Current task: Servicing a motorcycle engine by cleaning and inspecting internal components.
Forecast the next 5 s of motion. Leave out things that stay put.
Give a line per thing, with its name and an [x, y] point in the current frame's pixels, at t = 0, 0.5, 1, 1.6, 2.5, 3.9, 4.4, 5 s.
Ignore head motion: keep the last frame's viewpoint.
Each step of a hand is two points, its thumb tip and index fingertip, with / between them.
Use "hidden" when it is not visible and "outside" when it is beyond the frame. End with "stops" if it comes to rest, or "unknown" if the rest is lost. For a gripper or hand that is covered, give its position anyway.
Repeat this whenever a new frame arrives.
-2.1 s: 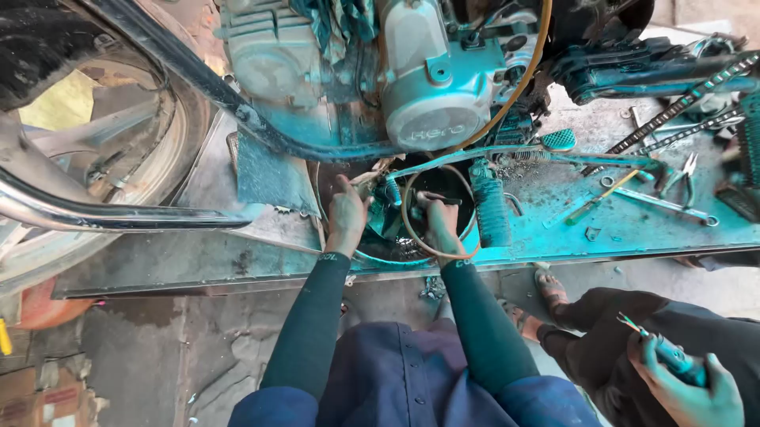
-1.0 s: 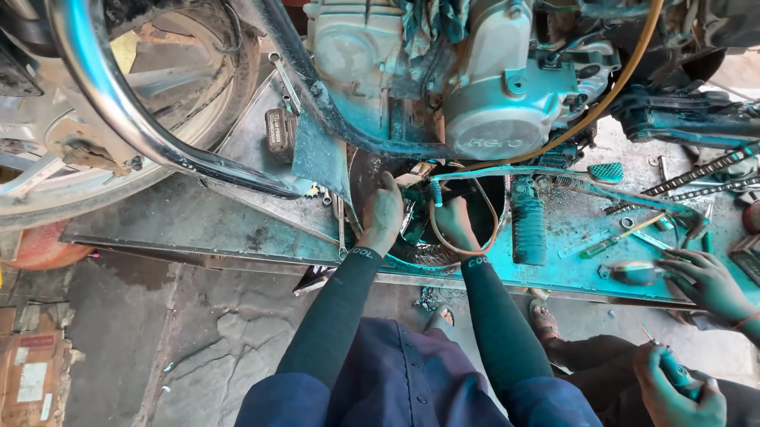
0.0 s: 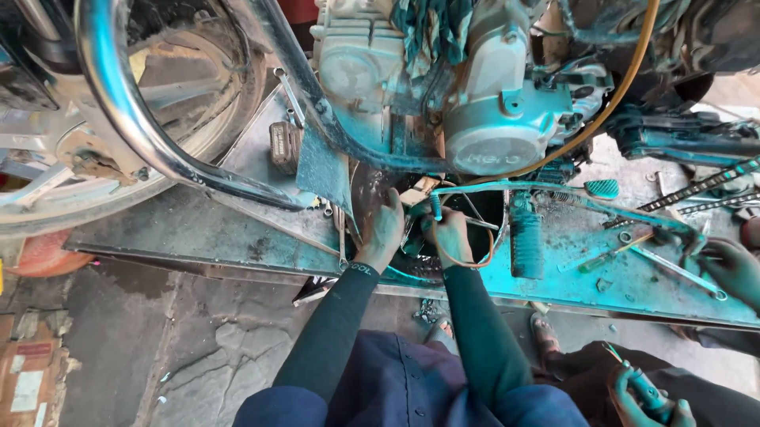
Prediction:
metal carburetor: [416, 211] [411, 209] [408, 212] [416, 219] [406, 231] [409, 221] [409, 215] [413, 223]
black-handled cleaning brush: [430, 213] [435, 204] [463, 223] [450, 217] [449, 238] [457, 227] [454, 224] [448, 227]
left hand: [395, 207]/[388, 187] [397, 195]/[392, 175] [400, 208]/[378, 180] [405, 221]/[400, 188] [428, 214]/[411, 216] [406, 240]/[394, 197] [402, 238]/[397, 199] [401, 243]/[402, 203]
right hand: [437, 205]/[428, 202] [425, 214]/[415, 218] [450, 224]/[450, 215] [440, 217]/[443, 210] [440, 237]/[442, 227] [445, 235]/[450, 229] [447, 230]/[448, 227] [435, 233]/[438, 222]

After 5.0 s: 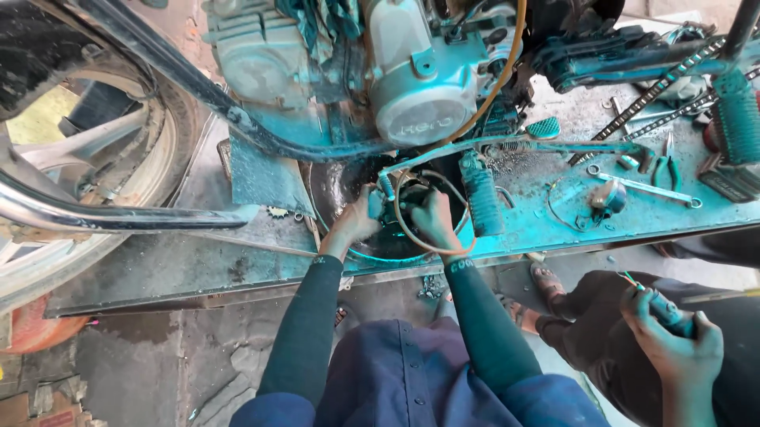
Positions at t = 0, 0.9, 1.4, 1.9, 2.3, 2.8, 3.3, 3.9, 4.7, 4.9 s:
metal carburetor: [382, 202] [400, 200] [380, 187] [380, 182] [377, 182] [375, 184] [375, 186] [371, 187] stops
black-handled cleaning brush: [416, 198] [419, 207] [415, 205] [408, 209] [407, 199] [401, 196] [399, 203] [406, 197] [408, 194] [410, 190]
left hand: [374, 224]/[368, 184] [400, 204]/[390, 174] [381, 190]/[361, 176] [391, 188]/[372, 182] [387, 185]/[369, 179] [385, 191]/[370, 183] [380, 196]/[366, 182] [363, 198]/[353, 182] [361, 198]/[349, 179] [358, 203]/[351, 182]
right hand: [404, 206]/[405, 195] [421, 215]/[425, 212] [408, 211]/[407, 198] [398, 211]/[399, 205] [399, 199]/[397, 190] [394, 203]/[392, 193] [394, 209]/[393, 203] [395, 205]/[397, 198] [398, 205]/[398, 198] [397, 199]/[395, 193]

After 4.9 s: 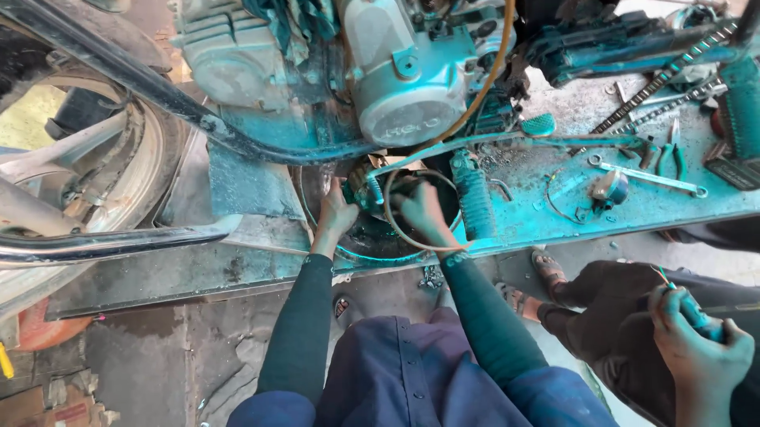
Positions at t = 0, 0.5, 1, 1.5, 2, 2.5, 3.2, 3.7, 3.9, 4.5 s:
black-handled cleaning brush: [406, 189] [404, 193] [414, 197] [404, 186] [408, 184] [406, 204] [421, 170] [422, 174] [426, 172] [425, 167]
left hand: [354, 204]/[346, 182] [350, 197]/[332, 172] [359, 197]/[340, 182] [347, 199]/[332, 175] [349, 201]/[344, 180] [366, 196]/[349, 172] [376, 205]/[363, 170] [373, 203]/[365, 168] [374, 201]/[369, 176] [377, 204]/[369, 170]
right hand: [393, 199]/[390, 192] [392, 205]/[394, 197] [407, 206]/[409, 200] [388, 197]/[387, 193] [394, 191]/[396, 192] [401, 210]/[405, 201] [409, 175]/[411, 163] [409, 181]/[411, 172] [405, 177]/[408, 161] [412, 174]/[416, 164]

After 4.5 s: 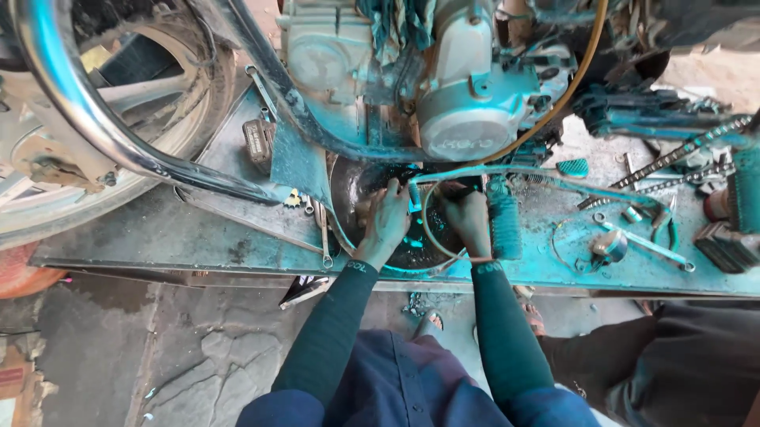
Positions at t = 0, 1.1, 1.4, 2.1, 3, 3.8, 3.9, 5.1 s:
black-handled cleaning brush: [456, 191] [447, 188] [443, 190] [418, 198] [430, 196] [433, 190] [433, 187] [469, 196]
right hand: [442, 195]/[447, 186] [437, 190]/[440, 181] [429, 189]/[434, 185] [405, 194]/[417, 198] [407, 200]/[421, 201] [402, 205]/[418, 203] [402, 200]/[408, 199] [465, 203]/[471, 195]

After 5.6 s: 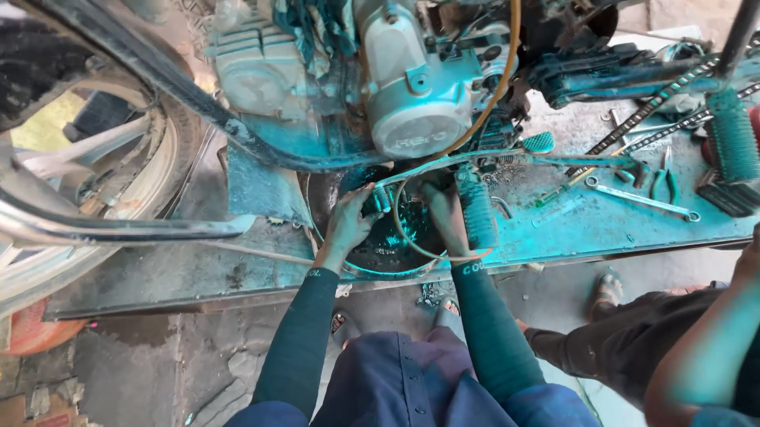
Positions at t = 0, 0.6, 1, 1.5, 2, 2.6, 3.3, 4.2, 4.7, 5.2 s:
metal carburetor: [380, 199] [384, 198] [382, 194] [380, 198] [379, 195] [390, 218] [383, 217] [366, 205] [372, 209] [380, 221]
black-handled cleaning brush: [436, 181] [439, 192] [443, 191] [440, 191] [438, 190] [430, 209] [415, 211] [411, 214] [421, 195] [414, 202]
left hand: [379, 215]/[373, 185] [380, 210]/[376, 178] [379, 206]/[373, 175] [381, 211]/[372, 180] [377, 215]/[372, 183] [366, 220]/[389, 197] [374, 230]/[360, 224] [355, 207]/[339, 199] [370, 217]/[358, 192] [387, 226]/[389, 197]
right hand: [419, 190]/[417, 181] [421, 192]/[425, 180] [429, 190]/[431, 180] [428, 193]/[424, 183] [438, 194]/[436, 188] [418, 206]/[421, 200] [405, 217]/[406, 213] [393, 216]/[396, 211] [407, 194]/[409, 184] [402, 199]/[410, 193]

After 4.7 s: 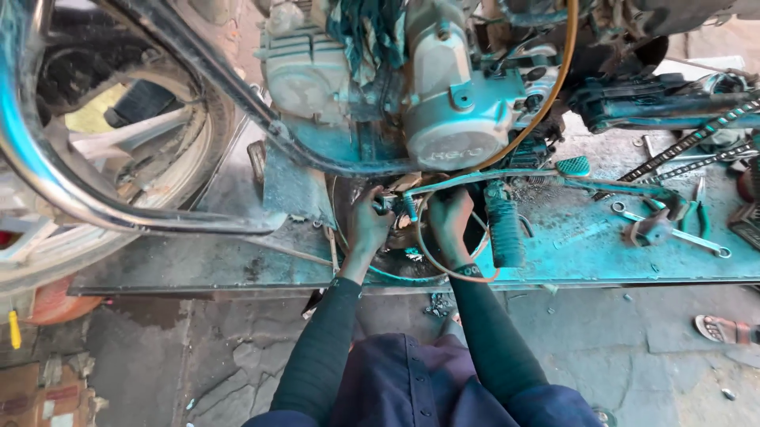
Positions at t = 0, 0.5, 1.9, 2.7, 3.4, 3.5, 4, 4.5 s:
metal carburetor: [394, 204] [403, 217] [396, 202] [417, 219] [401, 209] stops
black-handled cleaning brush: [444, 193] [436, 200] [462, 208] [460, 222] [459, 223] [453, 221] [437, 218] [432, 218]
left hand: [392, 213]/[381, 186] [408, 222]/[414, 193] [390, 211]/[380, 200] [425, 232]/[421, 180] [396, 219]/[392, 199] [391, 223]/[384, 206] stops
right hand: [430, 192]/[432, 182] [425, 196]/[432, 191] [450, 208]/[450, 196] [441, 214]/[441, 199] [438, 220]/[443, 207] [433, 219]/[437, 209] [424, 217]/[427, 206] [423, 218]/[430, 215]

